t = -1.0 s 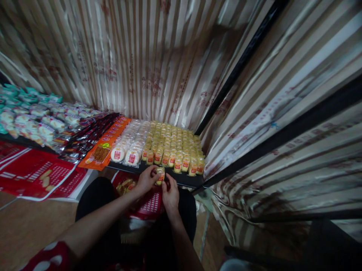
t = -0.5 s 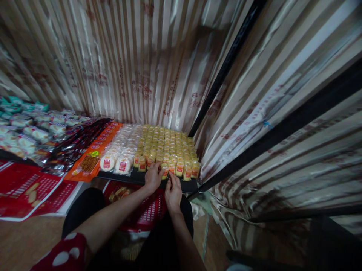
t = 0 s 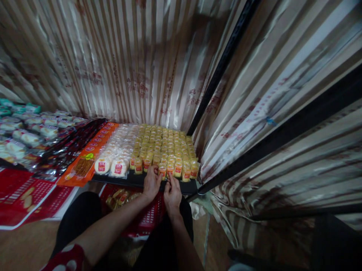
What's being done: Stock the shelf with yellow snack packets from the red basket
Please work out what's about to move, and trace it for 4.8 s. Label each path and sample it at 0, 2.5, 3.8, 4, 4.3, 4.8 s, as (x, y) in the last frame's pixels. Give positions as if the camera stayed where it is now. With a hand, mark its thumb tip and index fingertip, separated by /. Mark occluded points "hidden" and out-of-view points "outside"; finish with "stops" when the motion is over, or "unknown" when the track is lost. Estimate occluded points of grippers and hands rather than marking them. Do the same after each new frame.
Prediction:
yellow snack packet: hidden (126, 213) (168, 183) (174, 180) (173, 172) (171, 170)
left hand: (160, 174)/(158, 169) (121, 194)/(121, 194) (164, 186)/(165, 176) (174, 180)/(175, 172) (178, 177)/(180, 170) (176, 178)/(179, 171)
right hand: (170, 184)/(169, 173) (126, 195)/(125, 196) (172, 193)/(174, 184) (180, 191)/(180, 182) (183, 188)/(181, 180) (181, 186)/(178, 177)

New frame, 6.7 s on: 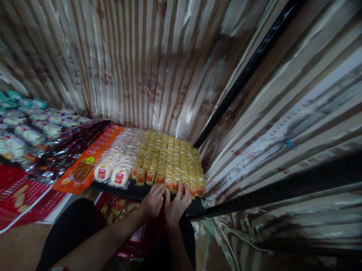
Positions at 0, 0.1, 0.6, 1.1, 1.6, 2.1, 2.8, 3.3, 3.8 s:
right hand: (168, 189)/(179, 182) (168, 189)/(179, 182) (168, 189)/(179, 182) (180, 196)/(184, 187) (172, 192)/(188, 189) (180, 195)/(189, 188) (186, 197)/(188, 190) (180, 196)/(179, 188) (172, 192)/(173, 187)

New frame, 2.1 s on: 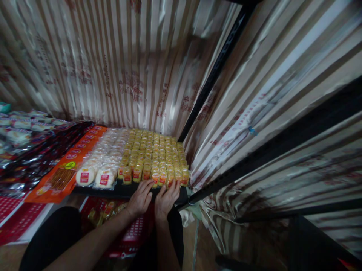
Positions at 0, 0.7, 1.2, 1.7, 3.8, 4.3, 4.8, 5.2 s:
right hand: (166, 187)/(174, 179) (171, 188)/(174, 182) (166, 188)/(166, 181) (159, 186)/(160, 181) (121, 214)/(120, 216) unknown

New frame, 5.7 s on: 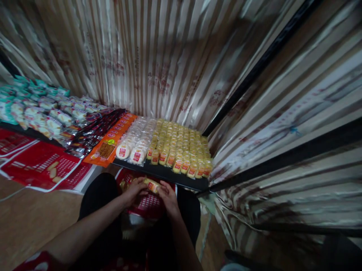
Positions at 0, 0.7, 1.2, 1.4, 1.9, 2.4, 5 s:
yellow snack packet: (152, 185) (163, 182) (168, 165) stops
left hand: (149, 185)/(148, 182) (160, 185)/(161, 178) (166, 165)/(165, 162) (170, 165)/(169, 162) (168, 166)/(167, 166) (169, 165)/(168, 167) (152, 190)/(150, 192)
right hand: (158, 187)/(160, 182) (166, 182)/(166, 173) (173, 179)/(172, 173) (175, 176)/(174, 170) (177, 174)/(175, 168) (177, 174)/(176, 166) unknown

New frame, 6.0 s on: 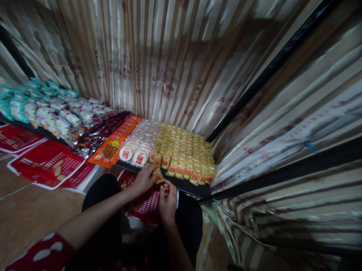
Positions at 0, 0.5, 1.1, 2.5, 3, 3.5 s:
yellow snack packet: (158, 176) (165, 166) (167, 165) (164, 167) stops
left hand: (154, 175)/(160, 168) (162, 166)/(168, 161) (163, 168)/(167, 160) (158, 187)/(162, 181) (145, 183)/(150, 182) (157, 166)/(156, 159)
right hand: (164, 187)/(165, 182) (164, 179)/(164, 170) (165, 179)/(165, 169) (162, 181)/(161, 172) (153, 185)/(150, 177) (167, 175)/(167, 168)

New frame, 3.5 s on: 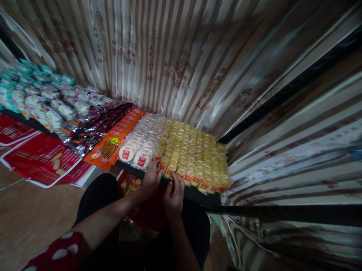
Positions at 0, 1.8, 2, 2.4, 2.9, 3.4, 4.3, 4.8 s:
yellow snack packet: hidden hidden hidden hidden (143, 199) (146, 199) (151, 166) (156, 164)
left hand: (161, 169)/(160, 162) (140, 197)/(143, 198) (135, 206)/(137, 206) (138, 208)/(136, 205) (143, 199)/(146, 198) (139, 210)/(142, 203) (150, 170)/(150, 157) (153, 162)/(155, 152)

